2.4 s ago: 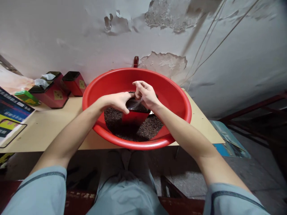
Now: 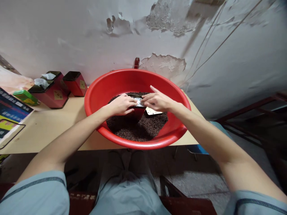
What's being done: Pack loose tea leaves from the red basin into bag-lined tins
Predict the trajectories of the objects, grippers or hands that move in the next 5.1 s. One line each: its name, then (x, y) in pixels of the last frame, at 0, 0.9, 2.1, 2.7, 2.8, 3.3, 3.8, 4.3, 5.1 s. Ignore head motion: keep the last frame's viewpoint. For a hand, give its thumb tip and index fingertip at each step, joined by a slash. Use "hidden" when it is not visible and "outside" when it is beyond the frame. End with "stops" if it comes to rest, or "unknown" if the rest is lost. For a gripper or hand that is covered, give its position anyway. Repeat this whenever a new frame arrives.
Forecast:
red rectangular tea tin: (136, 111) (137, 111) (132, 109) (131, 112) (131, 112) (132, 111) (131, 111) (131, 111) (186, 60)
black tin lid: (153, 111) (159, 91) (134, 97) (130, 101) (130, 101) (132, 100) (132, 100) (130, 101) (211, 42)
left hand: (133, 110)/(138, 106) (133, 109)/(137, 105) (130, 109)/(133, 103) (127, 98)/(127, 100) (126, 98)/(126, 97) (128, 91)/(128, 96) (125, 91)/(127, 96) (125, 91)/(128, 97) (126, 94)/(126, 93)
right hand: (147, 102)/(142, 104) (153, 94)/(161, 89) (136, 109)/(131, 94) (133, 109)/(128, 97) (132, 110)/(127, 97) (136, 92)/(134, 95) (134, 93)/(137, 89) (131, 97)/(133, 95) (186, 67)/(211, 39)

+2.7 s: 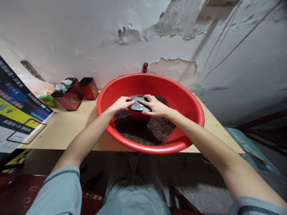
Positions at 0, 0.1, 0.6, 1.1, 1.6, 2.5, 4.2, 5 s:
red rectangular tea tin: (140, 115) (140, 115) (141, 114) (140, 113) (139, 114) (201, 62) hidden (193, 91)
black tin lid: (139, 105) (139, 104) (141, 104) (140, 103) (139, 104) (224, 46) hidden (194, 86)
red rectangular tea tin: (69, 100) (69, 100) (69, 100) (69, 100) (69, 100) (69, 100) (66, 105) (70, 94)
black tin lid: (60, 92) (60, 92) (60, 92) (60, 92) (60, 92) (60, 92) hidden (71, 85)
clear plastic liner bag: (61, 88) (61, 88) (61, 88) (61, 88) (61, 88) (61, 88) (57, 92) (74, 78)
left hand: (136, 101)/(136, 103) (135, 102)/(135, 100) (137, 95)/(136, 100) (134, 94)/(136, 99) (134, 95)/(137, 100) (135, 97)/(135, 96) (68, 102)/(61, 97) (66, 101)/(62, 102)
right hand: (141, 113)/(137, 100) (141, 113)/(136, 100) (145, 96)/(143, 98) (143, 96)/(146, 93) (139, 100)/(141, 99) (198, 70)/(226, 41) (71, 112)/(67, 105) (85, 100)/(75, 87)

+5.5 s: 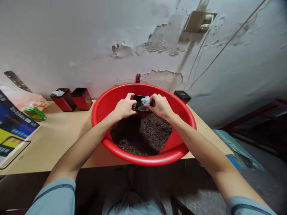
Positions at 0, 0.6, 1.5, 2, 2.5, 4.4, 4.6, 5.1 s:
red rectangular tea tin: (140, 109) (144, 116) (139, 114) (138, 115) (138, 115) (143, 122) (145, 122) (151, 126)
black tin lid: (141, 103) (145, 110) (176, 79) (168, 88) hidden hidden hidden hidden
clear plastic liner bag: (146, 100) (150, 103) (161, 89) (162, 113) (162, 113) hidden (146, 119) (154, 118)
left hand: (135, 113)/(132, 110) (137, 119)/(139, 99) (133, 120)/(135, 104) (132, 121)/(133, 105) (130, 121)/(133, 106) (133, 124)/(138, 106) (134, 122)/(140, 109) (150, 119)/(147, 118)
right hand: (146, 105)/(146, 102) (153, 104)/(150, 105) (195, 81)/(192, 87) (174, 78)/(173, 82) (153, 104)/(157, 95) unknown

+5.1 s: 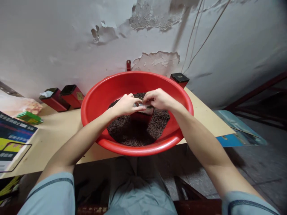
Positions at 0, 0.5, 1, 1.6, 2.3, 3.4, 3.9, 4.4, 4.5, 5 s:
clear plastic liner bag: (144, 107) (145, 99) (140, 97) (145, 102) (147, 98) (144, 95) (145, 101) (143, 103) (142, 104) (147, 106)
left hand: (142, 108)/(139, 108) (142, 104)/(140, 102) (141, 88)/(132, 91) (137, 107)/(146, 106) (138, 104)/(135, 103) (134, 91)/(135, 87) (135, 104)/(142, 97) unknown
right hand: (147, 104)/(142, 106) (148, 106)/(146, 94) (141, 105)/(139, 103) (148, 108)/(148, 107) unknown

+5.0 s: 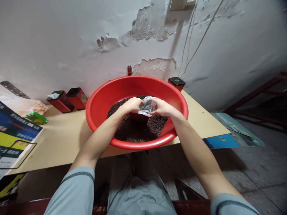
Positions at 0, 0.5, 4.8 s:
red rectangular tea tin: (141, 115) (139, 113) (127, 101)
clear plastic liner bag: (146, 106) (140, 105) (127, 94)
left hand: (137, 108)/(142, 108) (125, 108)/(133, 101) (123, 106)/(123, 89)
right hand: (149, 114)/(144, 103) (153, 109)/(147, 98) unknown

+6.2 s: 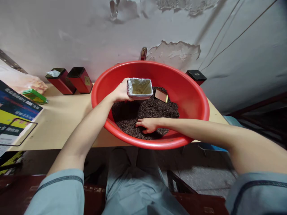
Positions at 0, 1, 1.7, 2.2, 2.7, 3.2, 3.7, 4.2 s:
red rectangular tea tin: (140, 93) hidden (145, 96) stops
clear plastic liner bag: (140, 88) hidden (145, 92) stops
handful of dark tea leaves: (141, 128) (144, 85) hidden hidden hidden hidden hidden hidden
handful of dark tea leaves: hidden hidden hidden hidden (156, 109) (159, 103) (156, 77) (148, 85)
right hand: (144, 133)/(136, 127) (143, 88)/(137, 87) (158, 81)/(160, 89) (152, 110)/(159, 103) (152, 113)/(153, 104) (155, 105)/(153, 101) (151, 86)/(151, 82) (144, 80)/(145, 79)

